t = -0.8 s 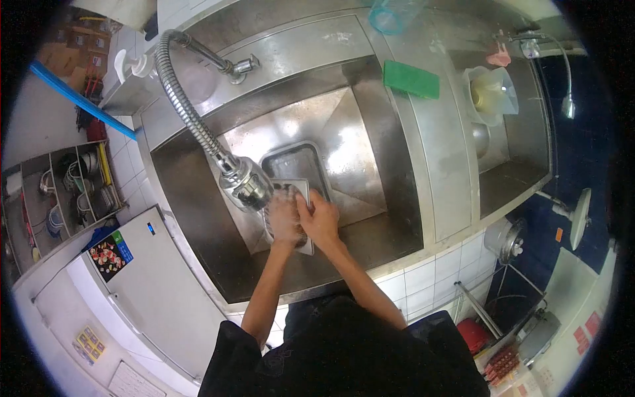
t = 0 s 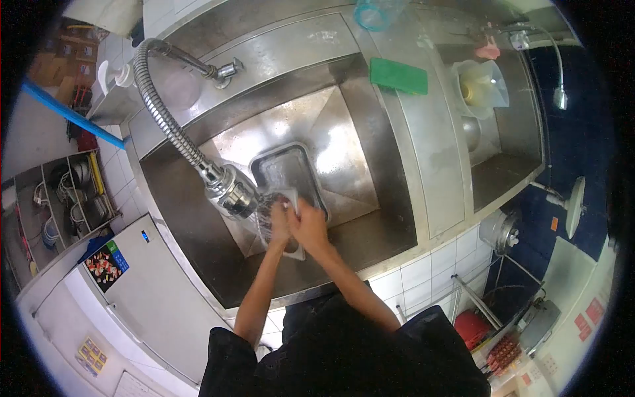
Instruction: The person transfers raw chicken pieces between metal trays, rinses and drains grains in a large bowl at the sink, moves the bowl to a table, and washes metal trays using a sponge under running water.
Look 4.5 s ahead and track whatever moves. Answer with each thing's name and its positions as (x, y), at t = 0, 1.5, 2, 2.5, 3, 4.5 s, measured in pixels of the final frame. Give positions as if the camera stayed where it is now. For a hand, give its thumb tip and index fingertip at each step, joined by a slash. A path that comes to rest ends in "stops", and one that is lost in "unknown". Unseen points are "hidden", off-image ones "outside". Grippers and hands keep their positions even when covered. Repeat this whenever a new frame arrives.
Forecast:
deep square steel pan: (282, 220) (300, 201) (289, 208) (297, 213) (282, 217) (310, 227)
yellow sponge: hidden (264, 178) (284, 204) (274, 184) (283, 200) hidden
left hand: (297, 206)/(292, 201) (267, 185)/(267, 185) (291, 216)/(281, 206) (263, 200)/(265, 194) (284, 212)/(279, 198) (231, 224)/(246, 233)
right hand: (291, 203)/(295, 203) (349, 178)/(329, 184) (312, 186)/(303, 207) (332, 186)/(322, 195) (286, 202)/(286, 197) (323, 178)/(313, 188)

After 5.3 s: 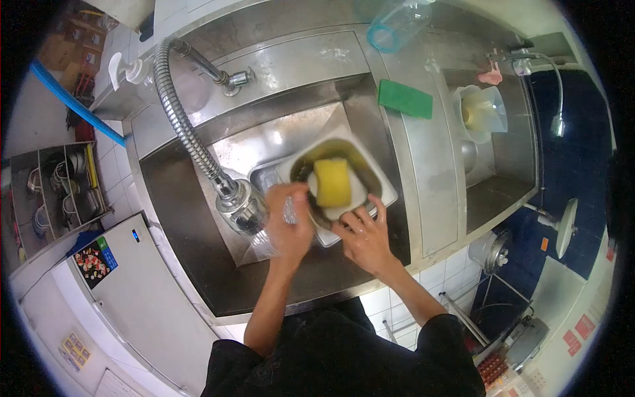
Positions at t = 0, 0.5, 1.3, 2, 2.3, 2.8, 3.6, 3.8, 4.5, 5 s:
deep square steel pan: (339, 185) (321, 56) (326, 51) stops
yellow sponge: (332, 182) (318, 65) (317, 56) stops
shallow rectangular steel tray: (273, 189) (273, 189) (273, 189) (285, 212) (290, 218) (288, 227) (281, 206) (269, 231) (275, 207) (196, 280)
flexible chrome faucet sprayer: (241, 206) (241, 206) (241, 206) (241, 206) (249, 174) (239, 196) stops
left hand: (317, 194)/(306, 191) (254, 202)/(274, 202) (273, 227)/(273, 226) (195, 222)/(171, 172) (246, 140)/(241, 119) (230, 212)/(229, 203) (279, 220)/(289, 213) (267, 228)/(283, 221) (277, 219)/(282, 213) (203, 298)/(185, 282)
right hand: (347, 239)/(335, 228) (332, 101)/(320, 87) (277, 228)/(279, 222) (350, 197)/(327, 189) (349, 194)/(323, 188) (342, 190)/(317, 188) (306, 207)/(321, 195) (305, 218)/(298, 216) (335, 224)/(343, 201) (286, 239)/(275, 240)

